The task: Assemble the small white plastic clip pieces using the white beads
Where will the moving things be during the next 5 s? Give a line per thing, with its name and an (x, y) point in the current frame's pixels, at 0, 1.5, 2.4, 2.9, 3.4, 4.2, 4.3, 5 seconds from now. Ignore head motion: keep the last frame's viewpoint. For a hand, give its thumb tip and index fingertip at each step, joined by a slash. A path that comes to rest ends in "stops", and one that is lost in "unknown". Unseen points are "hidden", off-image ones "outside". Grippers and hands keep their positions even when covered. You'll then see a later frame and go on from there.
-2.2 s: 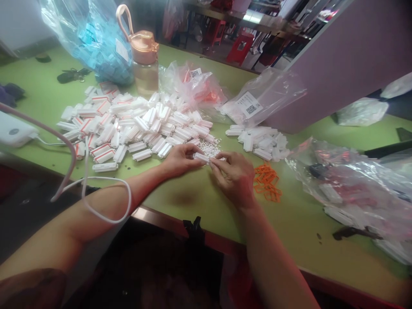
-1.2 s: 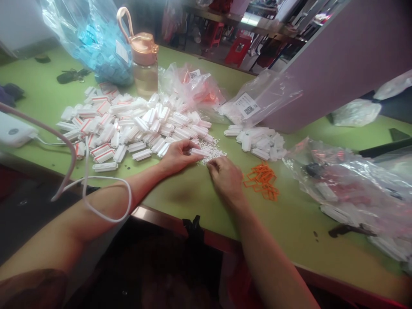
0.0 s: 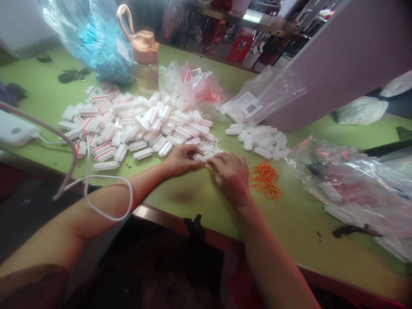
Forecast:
white plastic clip piece: (200, 158) (200, 150) (200, 154) (196, 145) (198, 147) (200, 159) (200, 159) (199, 155)
left hand: (206, 164)/(202, 158) (205, 156)/(200, 149) (206, 161)/(202, 155) (203, 151)/(196, 144) (203, 153)/(198, 146) (206, 166)/(204, 160) (206, 166)/(204, 160) (205, 162)/(202, 155)
right hand: (210, 161)/(205, 162) (213, 161)/(212, 164) (209, 161)/(205, 157) (201, 164)/(202, 166) (202, 163)/(202, 165) (209, 159)/(206, 161) (208, 160)/(204, 161) (207, 162)/(203, 157)

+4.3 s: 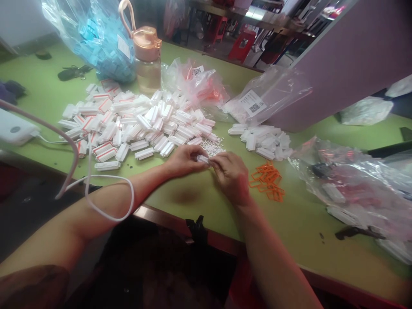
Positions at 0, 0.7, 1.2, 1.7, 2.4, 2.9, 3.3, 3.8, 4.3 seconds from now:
white plastic clip piece: (203, 159) (202, 155) (199, 146) (199, 149) (202, 163) (200, 158) (201, 149) stops
left hand: (209, 167)/(206, 160) (208, 162)/(204, 155) (206, 153)/(200, 145) (207, 155)/(201, 148) (210, 171)/(210, 157) (207, 167)/(206, 152) (206, 155)/(201, 149) stops
right hand: (211, 160)/(207, 162) (209, 163)/(206, 157) (213, 160)/(210, 161) (213, 159)/(214, 164) (206, 160)/(206, 161) (202, 163)/(198, 157) (216, 158)/(214, 158) (207, 161)/(207, 162) (213, 160)/(214, 165)

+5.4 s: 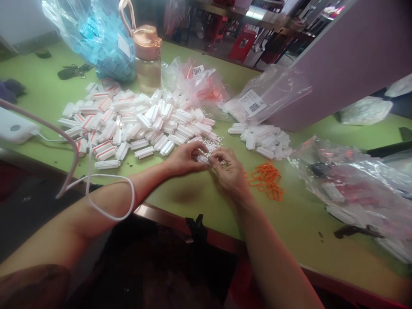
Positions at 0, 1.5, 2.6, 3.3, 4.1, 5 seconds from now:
white plastic clip piece: (203, 159) (199, 148) (203, 158) (202, 150) (204, 154) (205, 154)
left hand: (209, 167)/(206, 155) (206, 153)/(200, 146) (210, 166)/(209, 156) (207, 156)/(203, 149) (206, 159)/(204, 151) (209, 161)/(205, 152)
right hand: (209, 157)/(211, 162) (214, 165)/(213, 168) (209, 157)/(207, 160) (219, 159)/(217, 164) stops

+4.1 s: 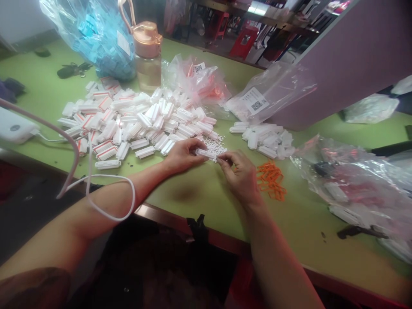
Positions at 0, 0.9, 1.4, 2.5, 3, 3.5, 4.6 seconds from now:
left hand: (208, 159)/(205, 151) (211, 161)/(207, 151) (210, 157)/(204, 147) (210, 158)/(205, 149) (210, 163)/(207, 154) (210, 158)/(205, 148) (214, 168)/(212, 158)
right hand: (219, 159)/(217, 160) (218, 158)/(217, 160) (213, 159)/(210, 156) (223, 160)/(221, 160) (217, 160)/(213, 162) (217, 159)/(211, 155) (214, 157)/(205, 163)

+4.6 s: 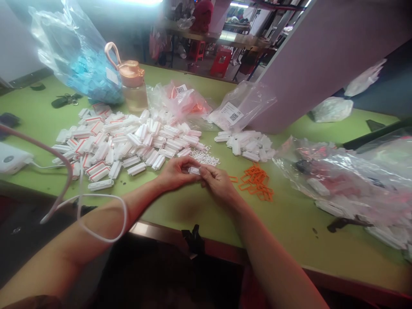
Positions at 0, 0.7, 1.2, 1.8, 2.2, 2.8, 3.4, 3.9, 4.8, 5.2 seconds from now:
white plastic clip piece: (194, 171) (189, 159) (192, 161) (195, 166) (194, 165) (196, 167) (199, 169) (199, 169) (201, 160) (183, 124)
left hand: (202, 178)/(200, 168) (196, 165)/(190, 155) (197, 167)/(192, 158) (199, 171)/(194, 163) (199, 171)/(194, 162) (200, 173)/(197, 164) (199, 167)/(198, 165) (200, 164)/(199, 165) (194, 155)/(197, 159) (199, 174)/(193, 180)
right hand: (199, 167)/(194, 173) (213, 165)/(210, 171) (211, 172)/(210, 174) (206, 167)/(204, 170) (204, 169)/(201, 169) (204, 164)/(197, 170) (199, 167)/(195, 165) (207, 161)/(194, 167) (206, 159)/(202, 157) (180, 122)/(182, 121)

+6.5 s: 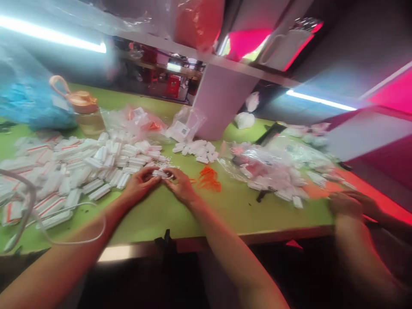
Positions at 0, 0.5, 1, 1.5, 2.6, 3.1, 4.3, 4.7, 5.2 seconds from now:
white plastic clip piece: (161, 173) (163, 176) (161, 176) (161, 180) (164, 183) (163, 183) (162, 180) stops
left hand: (161, 178)/(160, 170) (162, 182)/(161, 171) (161, 182)/(161, 169) (158, 180)/(163, 169) (161, 187)/(163, 181) (161, 187)/(162, 182) (160, 183)/(160, 179) stops
right hand: (163, 180)/(162, 172) (166, 179)/(164, 174) (167, 180)/(164, 177) (168, 189)/(164, 170) (177, 179)/(176, 181) (170, 177)/(169, 182) (178, 176)/(178, 179) (169, 178)/(169, 182) (166, 182)/(166, 182)

